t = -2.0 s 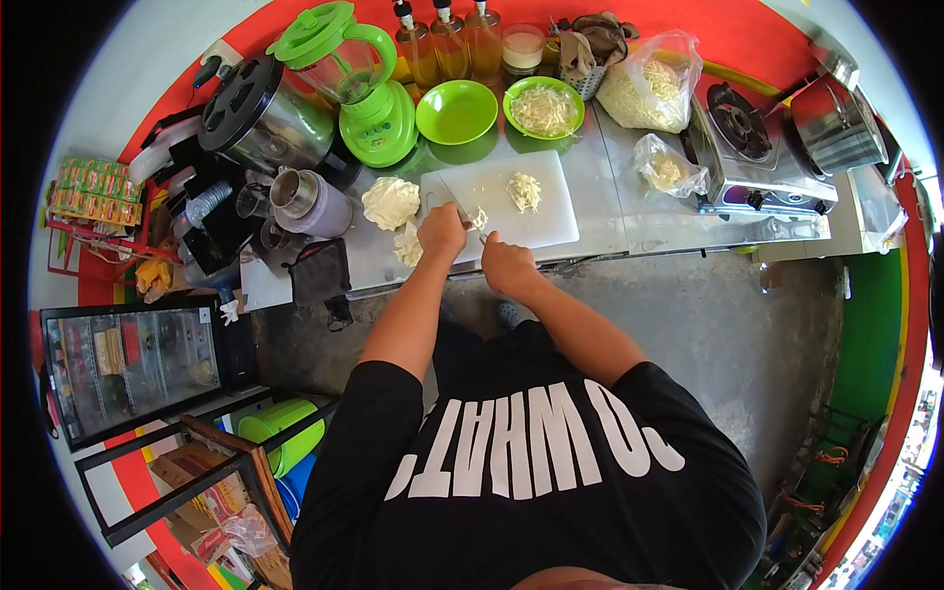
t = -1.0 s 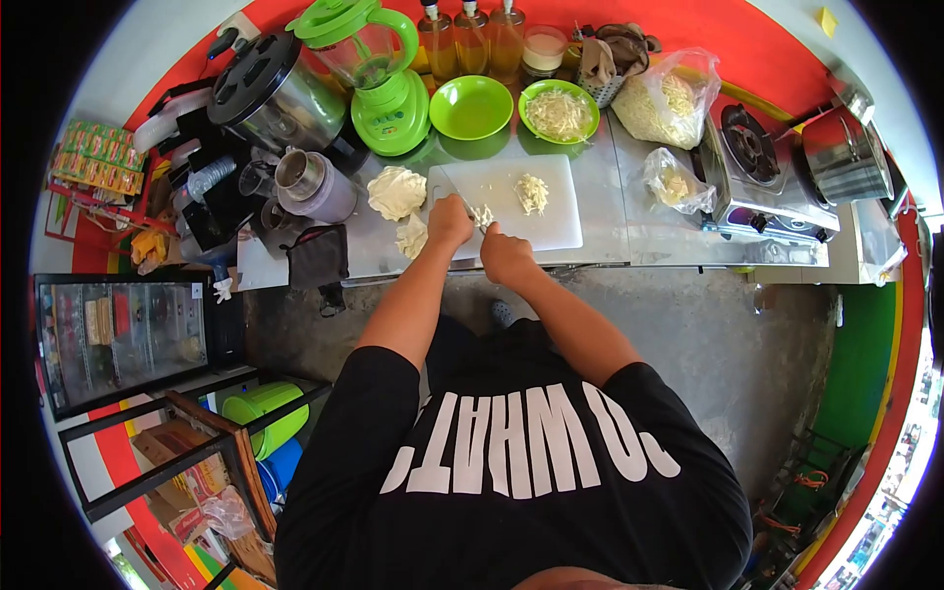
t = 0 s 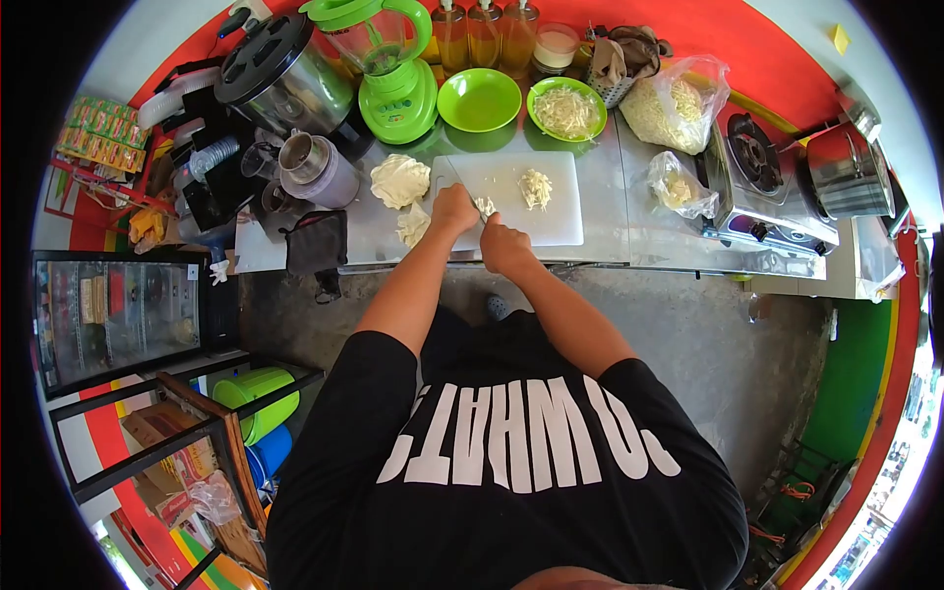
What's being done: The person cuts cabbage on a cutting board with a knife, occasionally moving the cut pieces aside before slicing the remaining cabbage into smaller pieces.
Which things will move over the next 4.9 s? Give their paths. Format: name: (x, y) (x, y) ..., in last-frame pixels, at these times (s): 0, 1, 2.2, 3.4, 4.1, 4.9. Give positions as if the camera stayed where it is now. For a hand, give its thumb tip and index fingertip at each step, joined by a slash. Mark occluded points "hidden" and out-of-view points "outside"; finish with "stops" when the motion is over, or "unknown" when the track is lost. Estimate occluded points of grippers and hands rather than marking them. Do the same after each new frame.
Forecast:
kitchen knife: (474, 204) (504, 207) (491, 208) stops
left hand: (472, 210)/(463, 200) (476, 212)/(472, 204) (481, 215)/(482, 215) stops
right hand: (493, 252)/(498, 229) (515, 252)/(533, 251) (498, 245)/(513, 250) (487, 236)/(500, 249) stops

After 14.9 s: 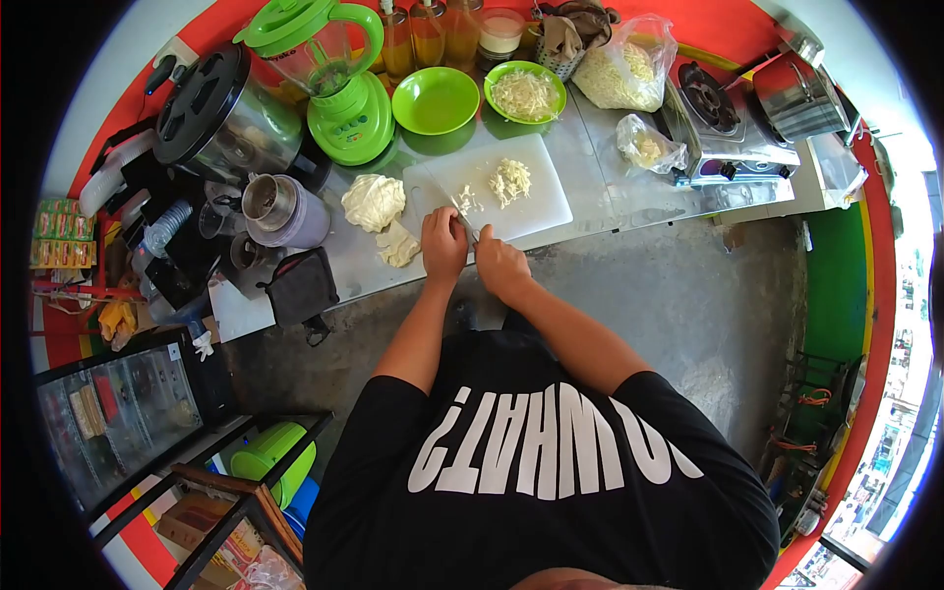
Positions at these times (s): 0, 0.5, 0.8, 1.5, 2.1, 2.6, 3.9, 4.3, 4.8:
kitchen knife: (460, 215) (454, 202) (456, 209) (455, 211) (469, 200) (503, 200) (519, 199) stops
loose pale cabbage leaf: (397, 245) (397, 245) (397, 245) (397, 245) (397, 245) (401, 242) (457, 223) (471, 204) (467, 203)
left hand: (454, 220)/(455, 214) (455, 221)/(454, 213) (454, 220)/(452, 214) (452, 220)/(452, 214) (451, 223)/(450, 218) (416, 259)/(403, 243) (445, 224)/(439, 212) (473, 205)/(470, 203) (471, 204)/(467, 204)
right hand: (476, 246)/(489, 244) (475, 238)/(489, 235) (474, 245)/(488, 244) (478, 253)/(488, 246) (490, 236)/(504, 230) (535, 227)/(544, 224) (554, 223)/(556, 219) (552, 226)/(555, 219) (546, 235)/(554, 228)

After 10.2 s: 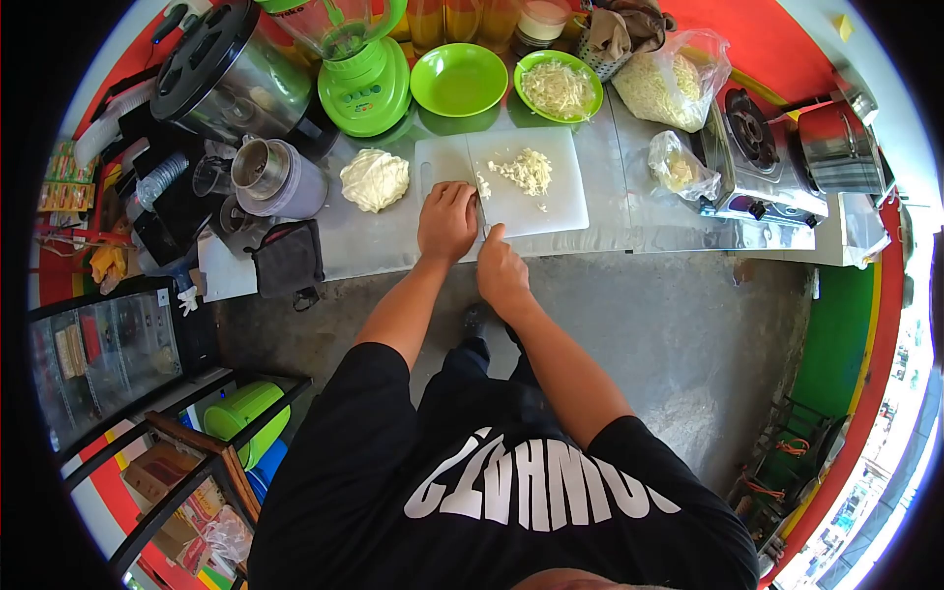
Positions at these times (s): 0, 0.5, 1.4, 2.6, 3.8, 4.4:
kitchen knife: (478, 196) (475, 187) (476, 192) (487, 196) (510, 200) (508, 206)
loose pale cabbage leaf: (474, 198) (472, 196) (470, 201) (471, 202) (491, 226) (495, 213)
left hand: (472, 200)/(473, 193) (471, 200)/(472, 194) (467, 206)/(468, 201) (472, 206)/(473, 200) (492, 216)/(489, 201) (496, 226)/(496, 204)
right hand: (490, 260)/(499, 240) (486, 243)/(496, 228) (491, 249)/(498, 234) (511, 256)/(520, 239) (542, 241)/(550, 229) (541, 247)/(550, 239)

